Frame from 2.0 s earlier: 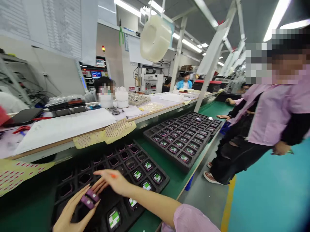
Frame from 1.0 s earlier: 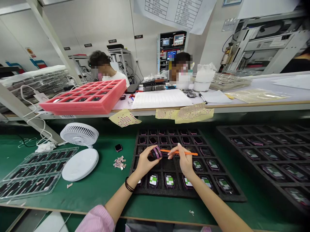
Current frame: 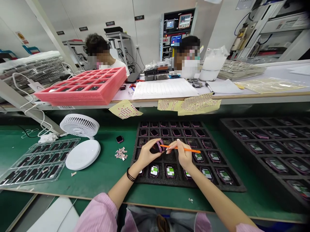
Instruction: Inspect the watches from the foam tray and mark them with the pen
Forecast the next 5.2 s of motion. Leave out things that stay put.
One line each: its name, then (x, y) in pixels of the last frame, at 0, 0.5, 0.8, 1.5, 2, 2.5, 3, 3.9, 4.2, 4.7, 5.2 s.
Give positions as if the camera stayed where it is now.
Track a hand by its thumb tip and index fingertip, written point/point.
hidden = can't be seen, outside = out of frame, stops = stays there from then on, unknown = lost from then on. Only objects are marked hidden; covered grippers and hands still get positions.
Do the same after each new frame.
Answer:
orange pen: (181, 149) (182, 146) (180, 147) (180, 148) (170, 146) (173, 144) (175, 143) (165, 148) (216, 146) (222, 149) (219, 150)
purple smartwatch: (157, 147) (156, 147) (155, 147) (156, 147) (157, 147) (156, 147) (157, 144) (139, 157) hidden hidden hidden
purple smartwatch: (161, 145) (161, 145) (160, 145) (161, 145) (162, 146) (162, 144) (166, 145) (155, 156) stops
left hand: (160, 151)/(161, 140) (161, 151)/(161, 139) (161, 150)/(161, 139) (160, 151)/(161, 140) (161, 151)/(162, 140) (164, 152)/(161, 139) (161, 148)/(158, 138) (144, 159)/(147, 152) (161, 157)/(164, 153) (161, 147)/(159, 147) (190, 153)/(189, 151)
right hand: (178, 141)/(169, 150) (179, 139)/(169, 145) (178, 139)/(169, 147) (176, 141)/(167, 148) (159, 151)/(170, 149) (162, 148)/(173, 148) (166, 142)/(174, 146) (158, 150)/(164, 152) (204, 145)/(207, 149) (213, 148)/(211, 150) (214, 145)/(207, 149)

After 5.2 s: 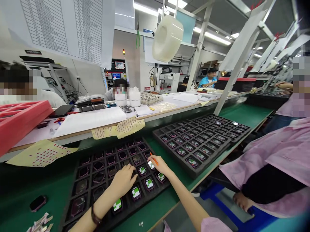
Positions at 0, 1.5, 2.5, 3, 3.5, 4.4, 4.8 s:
orange pen: (155, 160) (116, 169) stops
purple smartwatch: (142, 171) (93, 182) stops
purple smartwatch: (151, 165) (107, 177) stops
left hand: (133, 175)/(134, 173) (89, 179)/(94, 174) (92, 181)/(96, 175) (91, 181)/(96, 176) (92, 181)/(95, 175) (93, 181)/(95, 175) (98, 183)/(95, 175)
right hand: (150, 158)/(148, 163) (107, 172)/(105, 172) (106, 176)/(104, 172) (107, 175)/(104, 172) (106, 178)/(104, 171) (106, 176)/(105, 171) (105, 181)/(105, 171)

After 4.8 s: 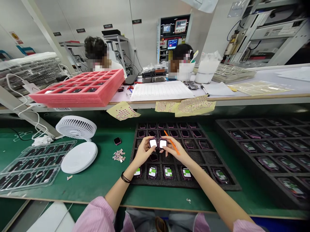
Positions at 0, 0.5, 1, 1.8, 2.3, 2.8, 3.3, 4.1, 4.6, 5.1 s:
right hand: (163, 147)/(162, 138) (166, 142)/(163, 141) (165, 142)/(163, 140) (165, 142)/(163, 139) (163, 146)/(162, 138) (166, 141)/(164, 141) (162, 148)/(163, 139) (165, 144)/(163, 138) (163, 147)/(162, 137) (165, 144)/(164, 139)

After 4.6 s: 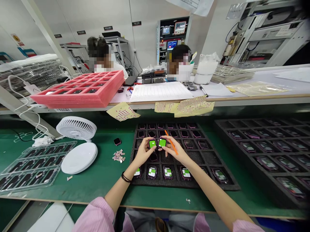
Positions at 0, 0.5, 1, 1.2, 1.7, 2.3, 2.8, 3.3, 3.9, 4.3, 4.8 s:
orange pen: (171, 142) (173, 142) (174, 142) (174, 142) (167, 147) (170, 149) (167, 148) (175, 143) (180, 149) (180, 150) (179, 152)
purple smartwatch: (152, 144) (152, 145) (153, 145) (153, 144) (157, 150) (157, 151) (157, 154) (155, 149) stops
purple smartwatch: (162, 142) (165, 144) (168, 145) (168, 145) (163, 149) (161, 151) (162, 153) (159, 149) stops
left hand: (156, 146)/(153, 140) (154, 143)/(153, 141) (157, 146)/(154, 140) (159, 150)/(154, 139) (159, 155)/(161, 145) (163, 157)/(162, 145) (164, 158)/(164, 148) (161, 155)/(159, 143) stops
right hand: (162, 147)/(162, 138) (164, 144)/(164, 139) (165, 141)/(165, 141) (166, 141)/(165, 140) (159, 149)/(156, 142) (161, 153)/(157, 147) (159, 156)/(157, 148) (177, 138)/(166, 141) (181, 140)/(171, 151) (181, 141)/(170, 152) (180, 143)/(169, 153)

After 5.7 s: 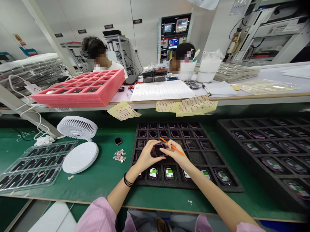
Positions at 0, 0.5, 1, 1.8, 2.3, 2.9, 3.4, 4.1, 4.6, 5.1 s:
orange pen: (172, 146) (184, 146) (183, 161) (155, 169) (173, 139) (176, 141) stops
purple smartwatch: (157, 150) (163, 151) (168, 158) stops
purple smartwatch: (162, 149) (174, 149) (177, 153) (182, 159) hidden hidden hidden hidden hidden hidden
purple smartwatch: (139, 174) (139, 174) (139, 174) (137, 168) (156, 139) (157, 144) stops
purple smartwatch: (154, 172) (154, 172) (154, 172) (150, 174) (166, 142) (169, 144) stops
left hand: (165, 157)/(162, 143) (169, 158)/(164, 146) (155, 162)/(153, 158) (136, 174)/(135, 165) (159, 143)/(156, 134) (157, 141)/(158, 139) (160, 144)/(158, 139) (158, 142)/(159, 140) (159, 143)/(158, 140) (157, 142)/(158, 139)
right hand: (161, 150)/(171, 150) (173, 145)/(182, 150) (174, 162)/(180, 166) (150, 168)/(146, 170) (167, 144)/(165, 138) (170, 144)/(167, 138) (171, 143)/(167, 139) (170, 144)/(168, 140) (171, 143)/(168, 140) (172, 142)/(168, 140)

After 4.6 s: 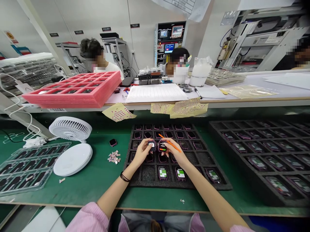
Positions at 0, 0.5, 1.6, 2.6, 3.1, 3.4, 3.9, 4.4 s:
purple smartwatch: (152, 146) (151, 146) (151, 143) (68, 143) (136, 139) (148, 142) (149, 143) (150, 145)
left hand: (153, 144)/(153, 141) (151, 143)/(152, 140) (155, 147)/(152, 139) (80, 135)/(56, 132) (143, 139)/(139, 131) (148, 140)/(149, 135) (149, 141)/(150, 136) (151, 143)/(152, 138)

